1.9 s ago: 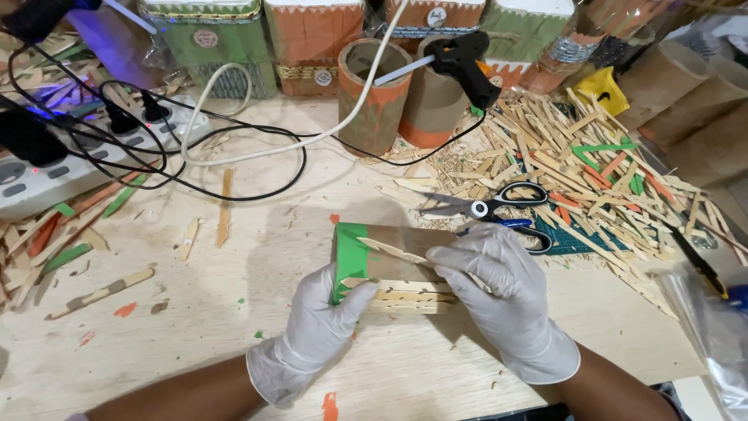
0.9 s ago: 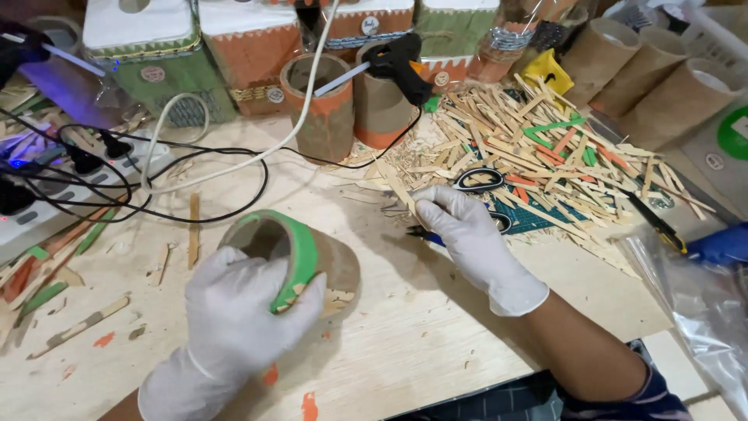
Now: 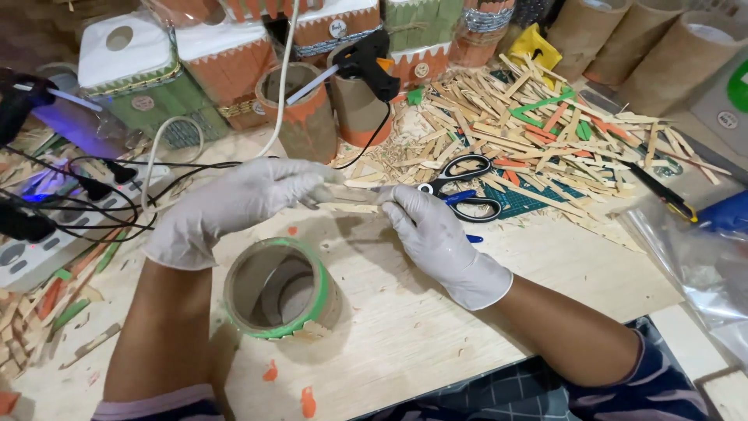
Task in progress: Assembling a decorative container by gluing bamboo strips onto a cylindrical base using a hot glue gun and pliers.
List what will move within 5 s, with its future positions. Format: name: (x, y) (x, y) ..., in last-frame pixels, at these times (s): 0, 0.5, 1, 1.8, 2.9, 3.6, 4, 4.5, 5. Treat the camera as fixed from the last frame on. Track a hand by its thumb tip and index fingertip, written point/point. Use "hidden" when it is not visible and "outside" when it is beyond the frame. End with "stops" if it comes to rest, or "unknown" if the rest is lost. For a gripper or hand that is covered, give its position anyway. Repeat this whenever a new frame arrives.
notched bamboo strip with one orange side: (351, 207) (363, 204) (352, 183) (356, 179) (359, 202) (355, 220) (357, 216) (361, 217) (367, 217)
left hand: (318, 179)/(337, 179) (349, 215)/(349, 206) (330, 195)/(329, 193) (336, 206)/(335, 201) (341, 214)/(340, 208) (336, 227)/(336, 222) (339, 227)/(338, 222) (343, 224)/(345, 223) (348, 229)/(347, 222)
right hand: (382, 202)/(377, 208) (380, 197)/(381, 201) (400, 228)/(403, 214) (424, 204)/(427, 197) (407, 166)/(413, 156) (378, 167)/(382, 160) (425, 150)/(425, 138) (420, 100)/(420, 106) (418, 103)/(430, 97)

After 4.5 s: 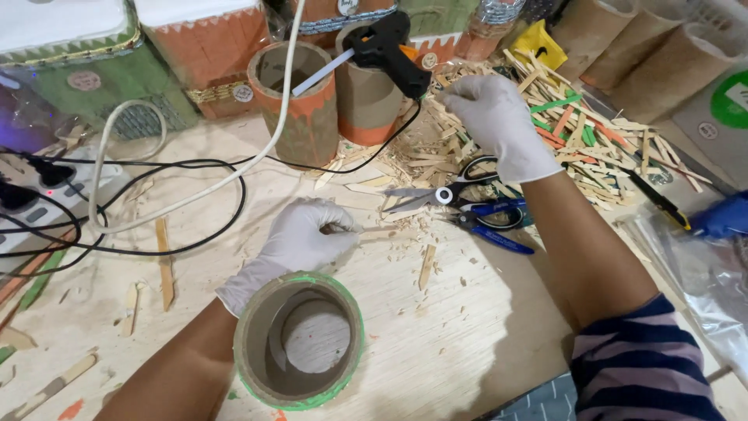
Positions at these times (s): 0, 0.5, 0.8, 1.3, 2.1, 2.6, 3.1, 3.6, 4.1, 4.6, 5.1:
right hand: (445, 97)/(441, 103) (422, 97)/(435, 91) (414, 102)/(428, 95) (420, 93)/(418, 92) (397, 218)/(390, 219) (400, 209)/(381, 207) (392, 225)/(392, 228) (392, 227)/(392, 228) (384, 228)/(386, 228) (380, 229)/(382, 226) (390, 210)/(392, 204)

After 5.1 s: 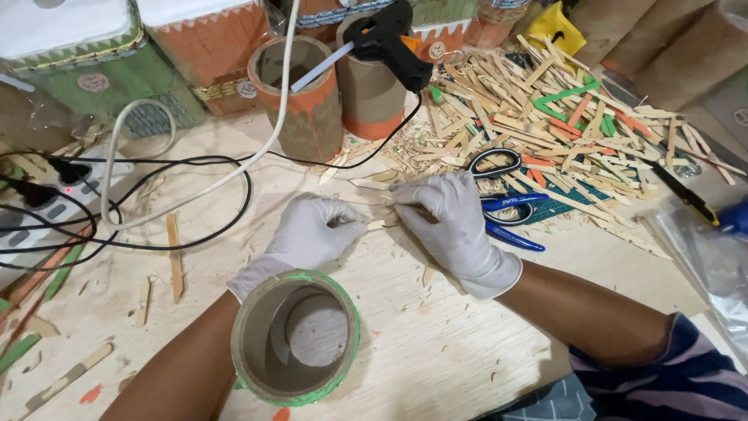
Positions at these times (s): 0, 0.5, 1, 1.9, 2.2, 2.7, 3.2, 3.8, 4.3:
notched bamboo strip with one orange side: (380, 223) (385, 224) (377, 235) (361, 217) (361, 214) (362, 212) (382, 203) (379, 228) (375, 234)
left hand: (361, 235)/(360, 228) (366, 232)/(365, 227) (361, 233)/(357, 221) (324, 212)/(329, 206) (324, 212)/(329, 205) (324, 210)/(329, 205) (363, 211)/(360, 204) (371, 236)/(371, 226) (367, 240)/(364, 230)
right hand: (391, 206)/(393, 201) (394, 206)/(397, 197) (385, 219)/(391, 220) (392, 235)/(398, 225) (395, 242)/(396, 228) (406, 249)/(396, 243) (430, 215)/(429, 211) (386, 228)/(392, 221) (386, 228)/(395, 224)

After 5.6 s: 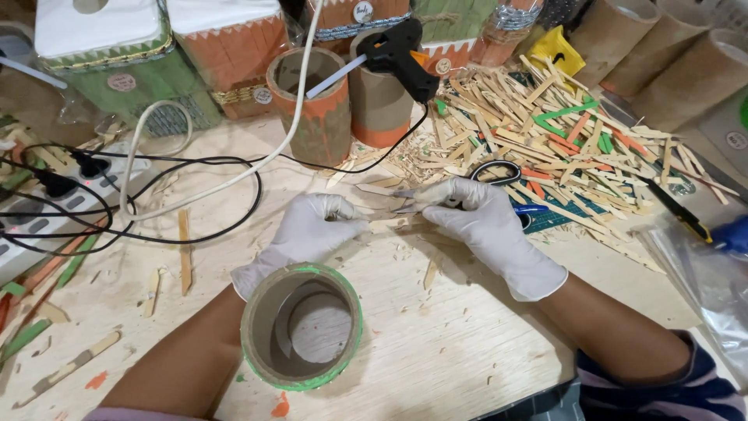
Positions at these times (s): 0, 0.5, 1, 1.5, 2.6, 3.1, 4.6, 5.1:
notched bamboo strip with one orange side: (389, 213) (388, 211) (392, 219) (383, 210) (391, 203) (379, 177) (372, 172) (373, 172)
black hot glue gun with orange trigger: (395, 55) (395, 55) (395, 55) (395, 55) (393, 54) (464, 122) (415, 188) (415, 187)
left hand: (370, 227)/(367, 225) (372, 226)/(368, 216) (373, 224)/(367, 211) (372, 218)/(364, 196) (360, 207)/(359, 209) (350, 192)/(346, 194) stops
right hand: (420, 214)/(417, 196) (424, 209)/(415, 207) (422, 215)/(416, 226) (423, 213)/(426, 212) (377, 109)/(428, 67) (453, 160)/(447, 141) (419, 200)/(432, 191) (418, 200)/(432, 188)

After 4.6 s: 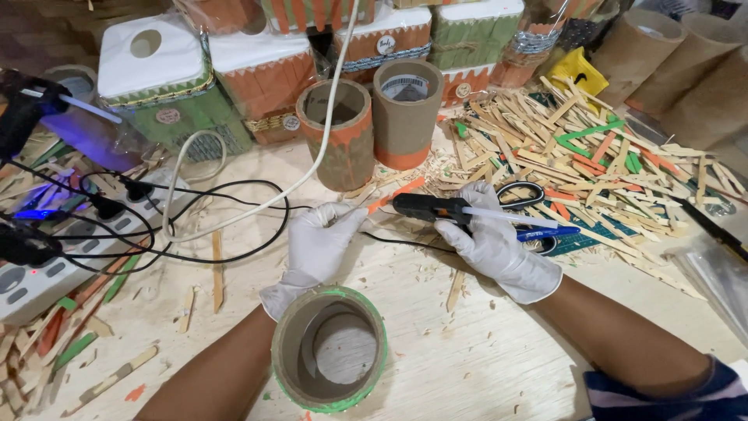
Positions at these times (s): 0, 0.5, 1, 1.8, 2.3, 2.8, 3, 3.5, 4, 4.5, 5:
notched bamboo strip with one orange side: (393, 195) (394, 195) (394, 195) (391, 197) (376, 186) (382, 203) (402, 234) (407, 235) (414, 242) (411, 254) (434, 236)
black hot glue gun with orange trigger: (435, 209) (435, 209) (434, 209) (433, 214) (437, 205) (464, 96) (440, 67) (415, 82) stops
left hand: (368, 210)/(363, 212) (370, 211)/(366, 212) (370, 212)/(365, 215) (372, 212)/(367, 218) (355, 203)/(352, 209) (352, 209)/(348, 214) (369, 231)/(366, 236) (373, 235)/(371, 237) (381, 238)/(378, 241) (386, 238)/(382, 239) (295, 179)/(306, 162)
right hand: (439, 222)/(452, 213) (438, 222)/(452, 210) (439, 222)/(455, 217) (428, 232)/(446, 222) (431, 220)/(447, 207) (468, 135)/(489, 96) (444, 106)/(463, 70) (404, 102)/(434, 74) (446, 225)/(442, 209) (433, 255)/(425, 254) (455, 253)/(444, 244)

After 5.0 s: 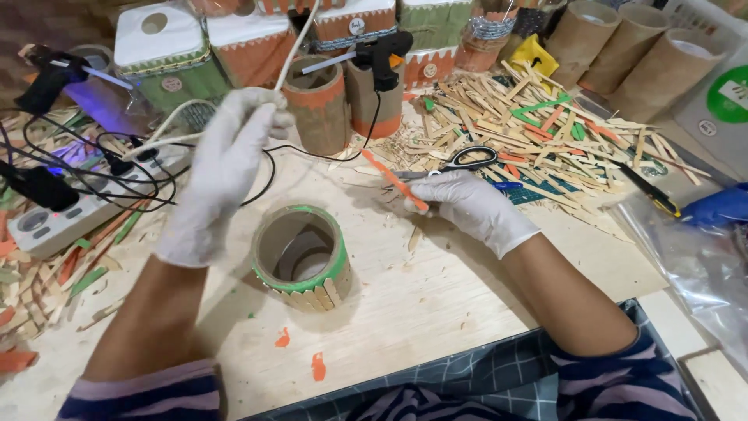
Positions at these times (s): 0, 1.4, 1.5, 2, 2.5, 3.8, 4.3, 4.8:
cardboard tube with green rim and glued strips: (303, 257) (384, 206) (382, 205) (374, 203) (378, 206) stops
notched bamboo strip with one orange side: (394, 179) (396, 213) (394, 212) (381, 214) (385, 216) (387, 222) (393, 232) (392, 224)
left hand: (269, 108)/(280, 99) (362, 200)/(355, 216) (361, 197)/(362, 211) (355, 192)/(350, 215) (380, 216)/(378, 195) (381, 213)/(369, 206) (387, 228)/(374, 217) (375, 202)/(365, 214)
right hand: (410, 192)/(403, 187) (421, 236)/(426, 217) (419, 236)/(423, 218) (410, 236)/(411, 220) (409, 236)/(408, 222) (415, 233)/(435, 222) (401, 244)/(435, 225) (403, 233)/(433, 221)

